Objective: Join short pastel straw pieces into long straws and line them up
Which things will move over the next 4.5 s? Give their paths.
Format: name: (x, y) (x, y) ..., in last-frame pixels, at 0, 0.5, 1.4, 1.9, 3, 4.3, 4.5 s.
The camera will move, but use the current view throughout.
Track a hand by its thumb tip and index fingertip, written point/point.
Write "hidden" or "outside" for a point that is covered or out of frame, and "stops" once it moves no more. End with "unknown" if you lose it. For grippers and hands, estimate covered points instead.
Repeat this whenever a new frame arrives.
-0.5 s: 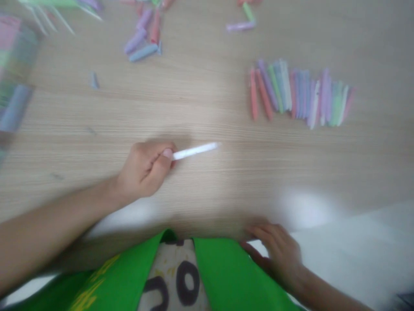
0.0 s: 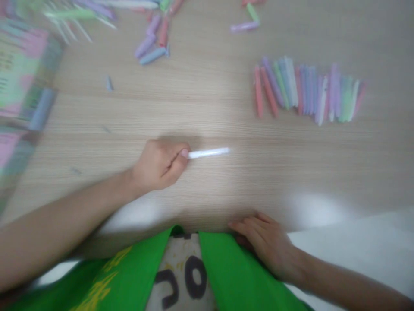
white straw: (208, 153) (208, 152) (168, 112) (135, 77) (175, 112) (180, 122) (179, 127)
left hand: (187, 153)/(182, 167) (189, 155)/(182, 167) (148, 120)/(163, 145) (134, 91)/(139, 110) (169, 138)/(174, 112) (163, 132)/(163, 139) (172, 136)/(168, 138)
right hand: (240, 236)/(230, 227) (236, 233)/(226, 224) (219, 109)/(218, 114) unknown

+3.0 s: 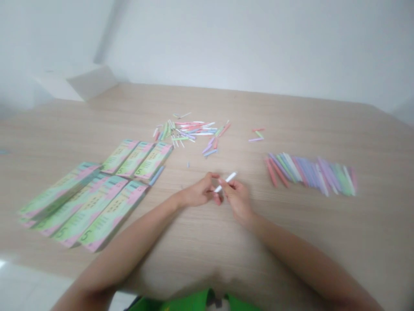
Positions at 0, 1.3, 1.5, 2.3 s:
white straw: (225, 182) (228, 188) (227, 190) (229, 192)
left hand: (220, 196)/(222, 181) (216, 192)/(214, 197) (221, 195)/(216, 196) (225, 204)/(220, 208)
right hand: (220, 179)/(224, 189) (226, 177)/(232, 189) stops

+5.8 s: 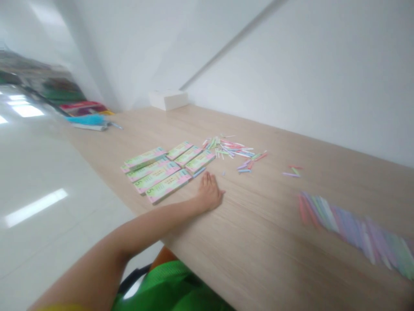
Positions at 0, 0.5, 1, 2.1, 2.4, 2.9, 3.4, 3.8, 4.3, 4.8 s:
purple straw: hidden hidden hidden hidden hidden (252, 173) (287, 186) (285, 184) (283, 184) (282, 183)
left hand: (223, 190)/(212, 175) (232, 165)/(223, 157) (242, 167)/(241, 167) (229, 152)/(231, 149) (229, 149)/(230, 152) (246, 180)/(246, 177) (256, 202)/(243, 171) (256, 177)/(257, 161) (247, 161)/(242, 152) (231, 143)/(225, 136)

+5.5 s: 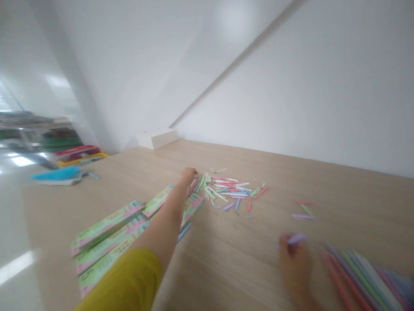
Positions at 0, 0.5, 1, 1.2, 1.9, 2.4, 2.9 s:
purple straw: (294, 240) (292, 241) (272, 251) (256, 270) (253, 262) (272, 237) (271, 237)
small thin lilac piece: hidden hidden (234, 213) (244, 258) (239, 260) (260, 233) (258, 234)
left hand: (198, 173)/(196, 171) (200, 174)/(199, 173) (235, 213)/(233, 223) (248, 258)/(242, 276) (216, 239)/(222, 236) (233, 224)/(237, 223) (232, 222)/(232, 220)
right hand: (282, 233)/(284, 240) (281, 235)/(283, 241) (266, 242)/(266, 246) (252, 259)/(246, 255) (241, 263)/(239, 260) (262, 234)/(260, 232) (263, 236)/(260, 239)

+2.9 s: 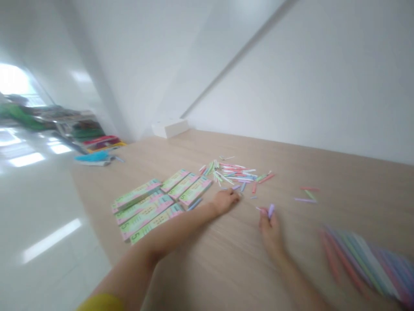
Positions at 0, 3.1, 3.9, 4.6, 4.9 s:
purple straw: (270, 212) (262, 213) (263, 215) (275, 253) (271, 251)
small thin lilac piece: (259, 209) (252, 212) (252, 216) (263, 261) (260, 261)
left hand: (237, 201)/(238, 200) (207, 175)/(206, 174) (236, 240)/(237, 240) (254, 267)/(255, 247) (251, 265)/(252, 248)
right hand: (263, 210)/(261, 214) (254, 213)/(252, 215) (257, 216)/(257, 220) (267, 256)/(266, 263) (263, 255)/(264, 264)

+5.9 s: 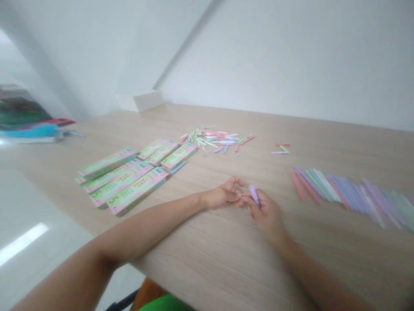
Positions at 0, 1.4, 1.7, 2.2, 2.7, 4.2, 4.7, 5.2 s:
purple straw: (255, 196) (256, 197) (257, 198) (273, 197) (270, 198) (242, 201) (253, 197) (276, 199)
small thin lilac piece: (243, 195) (236, 183) (233, 182) (232, 186) (235, 186) (239, 191) hidden hidden
left hand: (245, 199)/(245, 187) (240, 178)/(237, 183) (237, 176)/(236, 180) (238, 176)/(239, 181) (241, 177)/(243, 180) (244, 183)/(243, 189) (240, 185)/(244, 177) (214, 163)/(218, 162)
right hand: (245, 196)/(243, 200) (261, 190)/(254, 208) (262, 190)/(254, 205) (272, 189)/(264, 195) (270, 188)/(263, 198) (237, 204)/(240, 213) (247, 201)/(245, 207) (269, 200)/(261, 204)

